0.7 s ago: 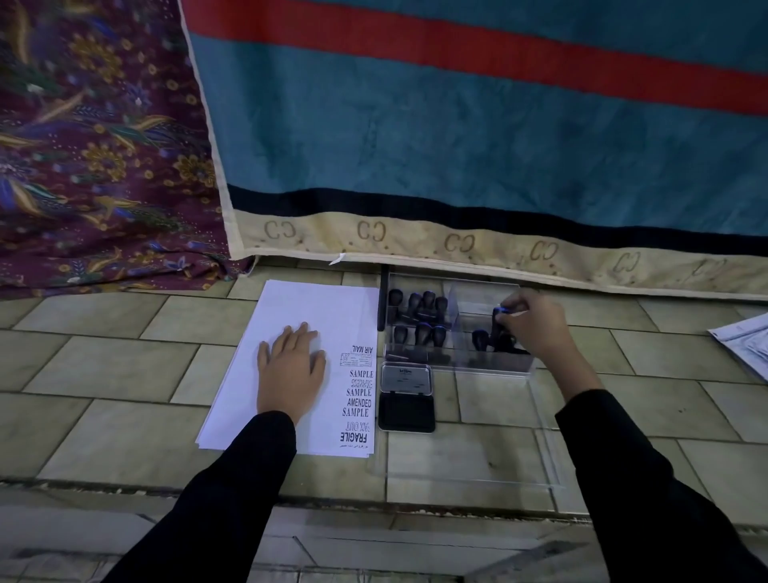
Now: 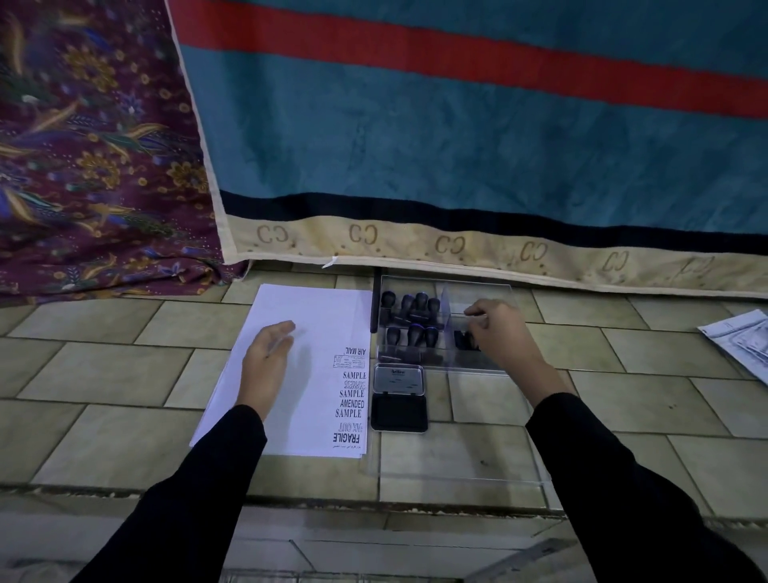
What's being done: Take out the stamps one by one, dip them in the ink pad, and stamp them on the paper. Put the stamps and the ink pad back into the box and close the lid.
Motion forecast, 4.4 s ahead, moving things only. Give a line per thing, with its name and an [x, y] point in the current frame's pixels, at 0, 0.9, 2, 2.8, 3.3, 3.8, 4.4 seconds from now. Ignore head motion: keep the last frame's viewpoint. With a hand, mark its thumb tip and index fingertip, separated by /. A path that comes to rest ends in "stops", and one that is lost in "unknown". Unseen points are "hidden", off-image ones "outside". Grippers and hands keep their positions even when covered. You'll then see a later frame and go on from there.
Artline ink pad: [400, 409] [401, 409] [399, 409] [478, 278] [472, 303] [467, 310] [471, 310]
left hand: [290, 339]/[298, 327] [395, 428]/[361, 348] [344, 354]/[346, 338] [336, 352]/[324, 335] [336, 353]/[326, 337] [336, 353]/[326, 336] [316, 323]/[308, 311]
right hand: [474, 321]/[468, 315] [425, 368]/[425, 365] [391, 427]/[386, 390] [470, 293]/[479, 272] [468, 315]/[468, 296] [473, 328]/[469, 313] [499, 353]/[518, 358]

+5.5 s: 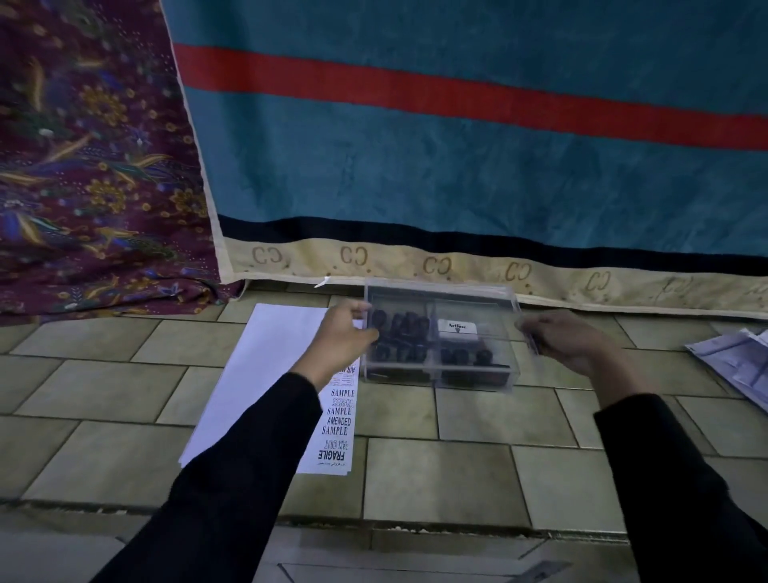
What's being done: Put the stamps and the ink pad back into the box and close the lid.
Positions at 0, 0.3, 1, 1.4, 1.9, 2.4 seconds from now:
black rubber stamp with blue trim: [446, 356] [446, 356] [446, 356] [446, 356] [451, 390] [453, 405]
Artline ink pad: [457, 329] [457, 329] [457, 329] [457, 329] [462, 356] [464, 369]
clear plastic box lid: [442, 325] [437, 326] [440, 332] [439, 331] [443, 363] [447, 377]
clear plastic compartment box: [438, 344] [438, 344] [438, 344] [438, 345] [443, 379] [446, 393]
left hand: [374, 329]/[370, 305] [367, 329]/[364, 305] [375, 337]/[368, 317] [375, 339]/[369, 319] [373, 373]/[367, 349] [371, 381]/[359, 358]
right hand: [518, 329]/[512, 335] [502, 341]/[499, 333] [501, 349]/[506, 340] [506, 347]/[503, 348] [511, 372]/[510, 386] [517, 382]/[520, 384]

